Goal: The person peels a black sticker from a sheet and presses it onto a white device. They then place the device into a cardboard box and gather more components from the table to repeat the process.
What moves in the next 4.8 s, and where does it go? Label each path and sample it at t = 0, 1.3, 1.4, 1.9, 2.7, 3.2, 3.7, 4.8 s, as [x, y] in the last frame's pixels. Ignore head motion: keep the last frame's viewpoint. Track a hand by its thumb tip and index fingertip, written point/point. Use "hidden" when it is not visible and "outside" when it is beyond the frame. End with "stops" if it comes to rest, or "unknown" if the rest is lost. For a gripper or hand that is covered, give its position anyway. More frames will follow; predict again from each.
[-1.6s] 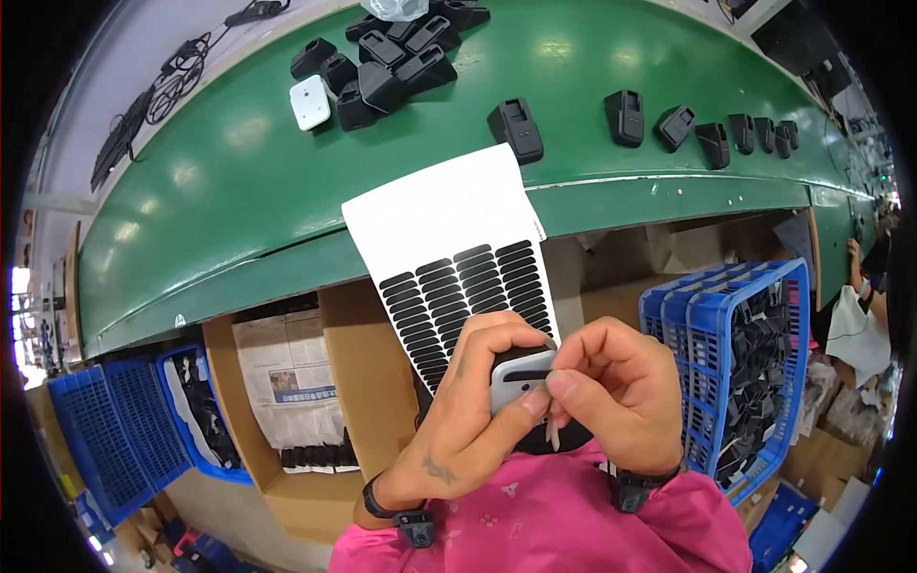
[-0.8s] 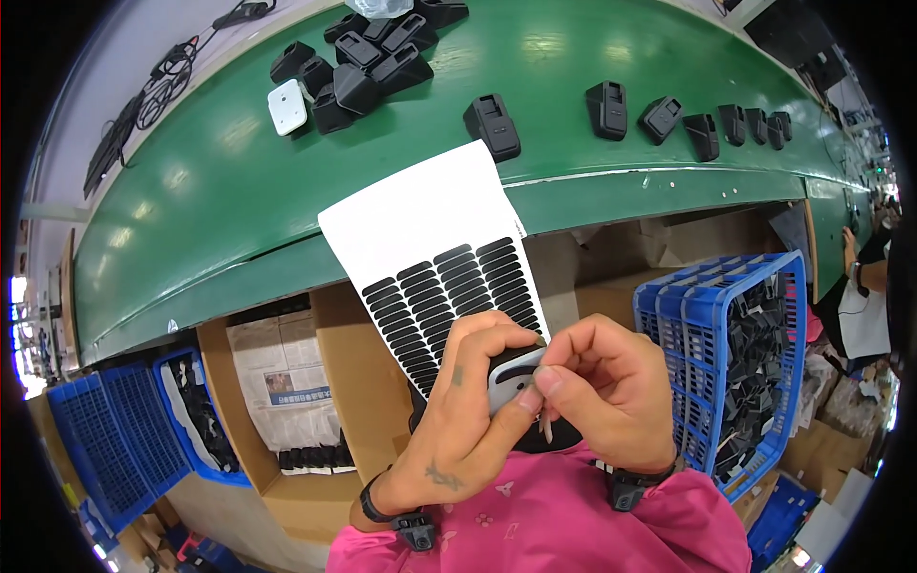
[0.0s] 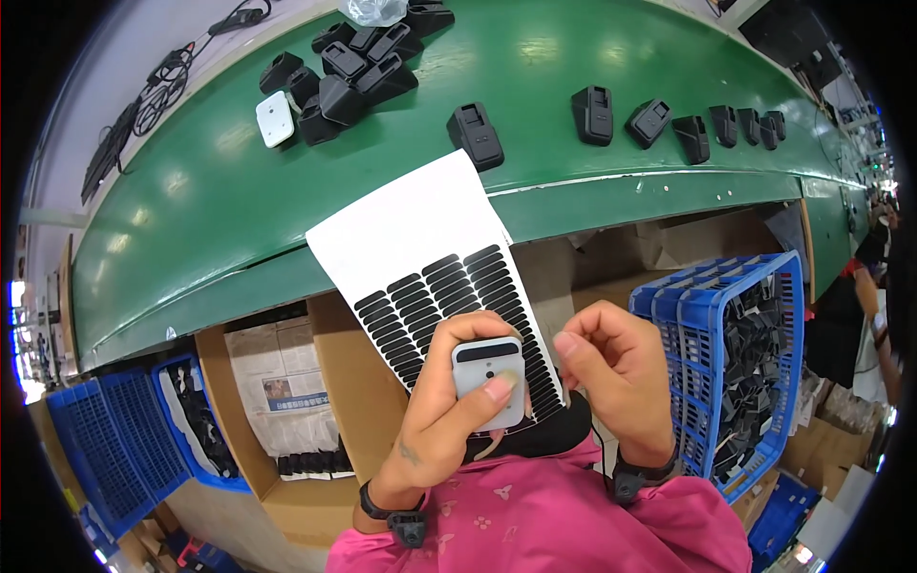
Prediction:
white sheet of black stickers: [427, 279] [452, 310] [452, 313] [436, 311] [457, 300] [457, 297] [442, 306] [442, 306]
black charger with white base: [487, 381] [354, 292] [350, 290] [300, 342] [383, 346] [346, 327] [435, 421] [464, 408]
black oblong sticker: [487, 351] [347, 261] [342, 261] [275, 319] hidden hidden hidden hidden
black oblong sticker: hidden hidden hidden hidden hidden hidden [446, 414] [465, 400]
left hand: [506, 378]/[500, 324] [329, 257]/[360, 239] [322, 254]/[361, 238] [247, 333]/[273, 282] [400, 360]/[391, 321] [359, 329]/[366, 308] [454, 430]/[438, 365] [491, 419]/[470, 361]
right hand: [561, 338]/[561, 345] [541, 310]/[554, 299] [516, 321]/[528, 299] [417, 325]/[409, 290] [465, 310]/[463, 287] [439, 316]/[445, 310] [480, 416]/[481, 401] [496, 403]/[496, 388]

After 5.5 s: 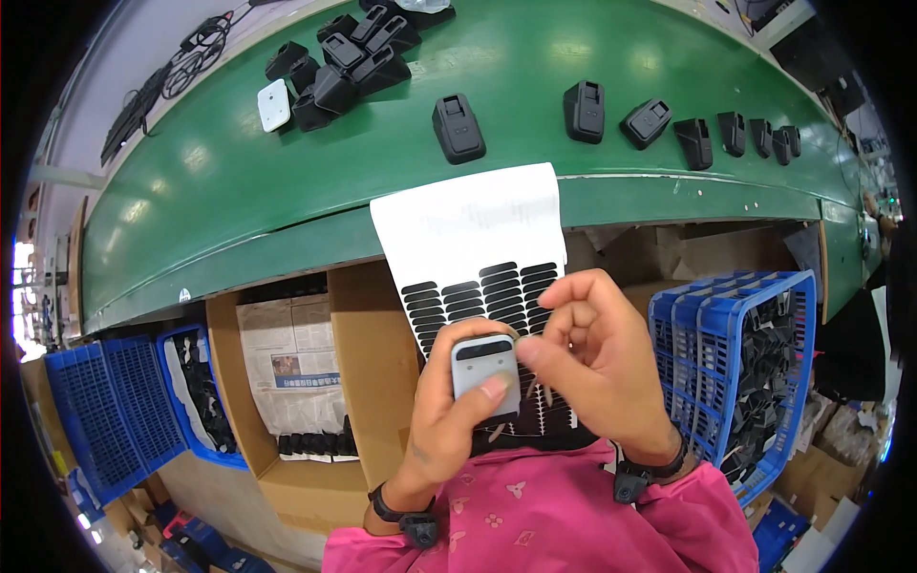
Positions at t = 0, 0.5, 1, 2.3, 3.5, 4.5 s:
white sheet of black stickers: [479, 279] [479, 279] [479, 279] [479, 279] [479, 279] [461, 288]
black charger with white base: [484, 375] [476, 374] [450, 376] hidden hidden hidden
black oblong sticker: [483, 348] [475, 348] [446, 348] hidden hidden hidden
left hand: [503, 381]/[496, 327] [494, 378]/[487, 321] [447, 380]/[460, 324] [344, 435]/[328, 424] [222, 132]/[206, 136] [234, 120]/[232, 125]
right hand: [537, 346]/[543, 330] [515, 350]/[521, 347] [544, 302]/[537, 320] [683, 169]/[666, 170] [606, 262]/[606, 262] [508, 302]/[525, 264]

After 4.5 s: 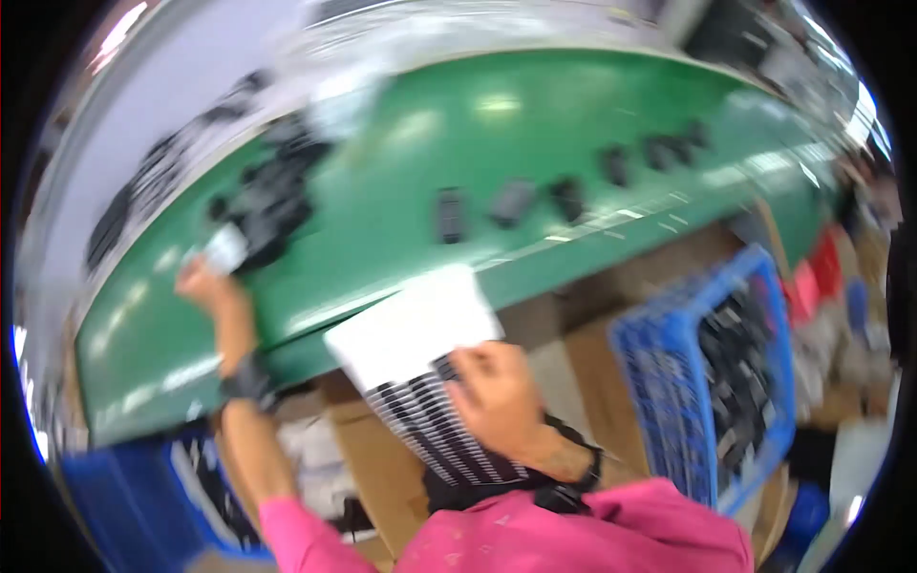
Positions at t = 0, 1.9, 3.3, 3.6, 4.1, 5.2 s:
black charger with white base: hidden hidden [445, 453] [451, 453] [456, 453] [474, 439]
black oblong sticker: hidden hidden [472, 393] [486, 396] [494, 398] [479, 431]
right hand: [469, 378]/[474, 346] [455, 374]/[460, 369] [489, 408]/[495, 401] [502, 406]/[504, 394] [517, 397]/[520, 386] [498, 429]/[506, 423]

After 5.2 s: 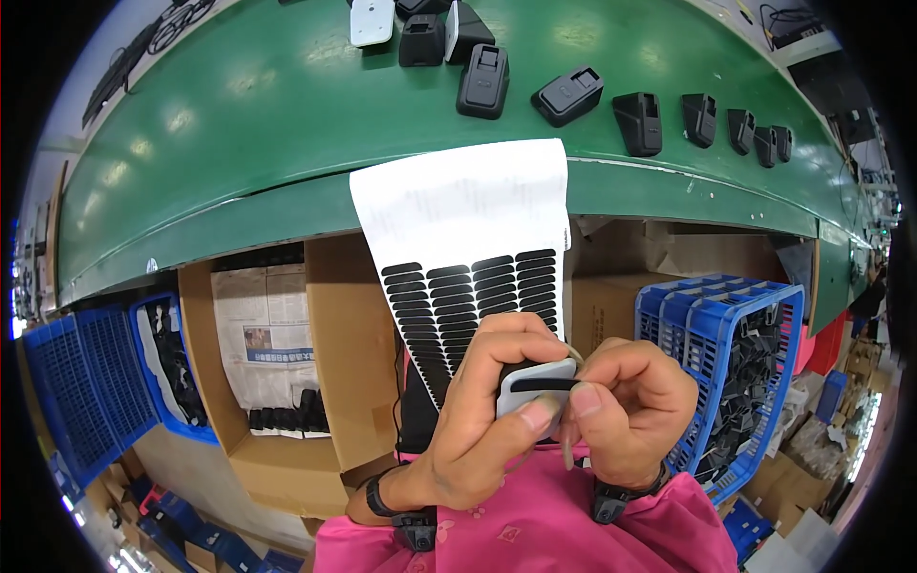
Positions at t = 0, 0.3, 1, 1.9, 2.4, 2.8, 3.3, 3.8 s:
white sheet of black stickers: [468, 265] [468, 265] [468, 265] [468, 265] [468, 265] [468, 265] [468, 265] [488, 281]
black charger with white base: [533, 394] [533, 398] [531, 400] [529, 397] [522, 394] [507, 381] [460, 381] [391, 335]
black oblong sticker: [543, 384] [542, 388] hidden [534, 397] [526, 392] [498, 351] hidden hidden
left hand: [549, 421]/[548, 351] [539, 414]/[553, 352] [545, 424]/[548, 354] [542, 425]/[541, 332] [532, 417]/[521, 331] [513, 385]/[501, 289] [477, 407]/[473, 311] [402, 343]/[421, 295]

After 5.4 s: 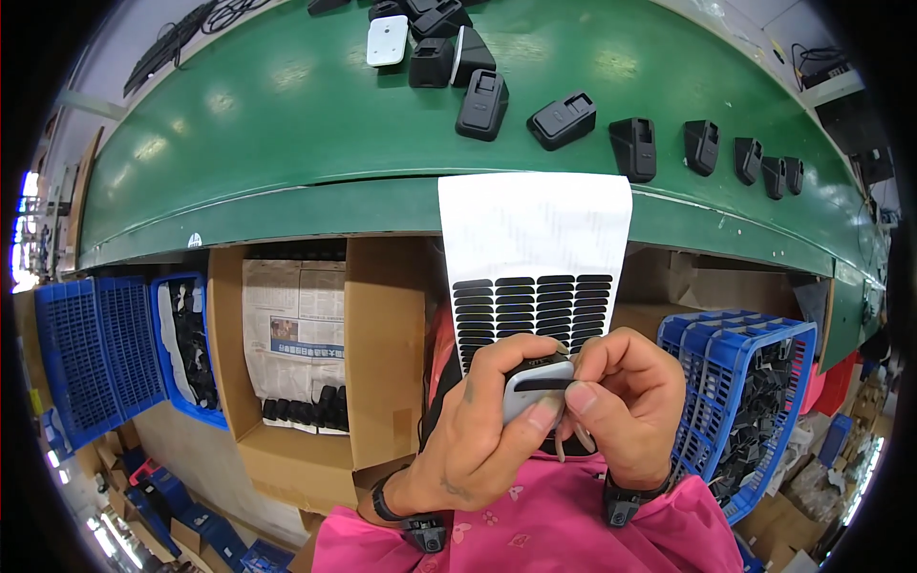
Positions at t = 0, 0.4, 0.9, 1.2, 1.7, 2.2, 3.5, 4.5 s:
black charger with white base: [536, 394] [537, 391] [536, 389] [532, 383] [334, 352] [313, 398] hidden hidden
black oblong sticker: [543, 384] [542, 384] [541, 383] [533, 359] hidden hidden hidden hidden
left hand: [548, 404]/[541, 336] [552, 405]/[546, 342] [550, 403]/[543, 342] [539, 389]/[539, 327] [323, 354]/[325, 329] [325, 399]/[311, 393] outside [367, 1]/outside
right hand: [574, 388]/[580, 375] [572, 389]/[578, 377] [568, 382]/[577, 375] [590, 363]/[607, 357] [711, 246]/[687, 244] [721, 199]/[707, 208] [685, 218]/[700, 208] [461, 67]/[464, 58]

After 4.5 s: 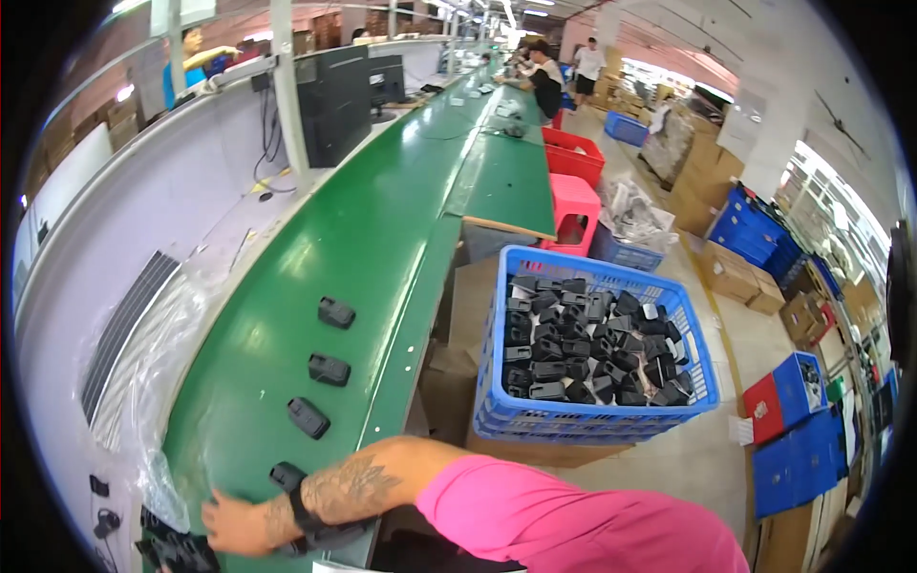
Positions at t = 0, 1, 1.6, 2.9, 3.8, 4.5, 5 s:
black charger with white base: outside outside [313, 554] outside hidden outside outside
left hand: [160, 546]/[149, 543] [161, 496]/[153, 494] [176, 443]/[167, 461] outside unknown
right hand: [235, 546]/[228, 538] [288, 497]/[258, 468] outside/[273, 532] [417, 572]/[400, 559] [405, 566]/[387, 558] outside outside

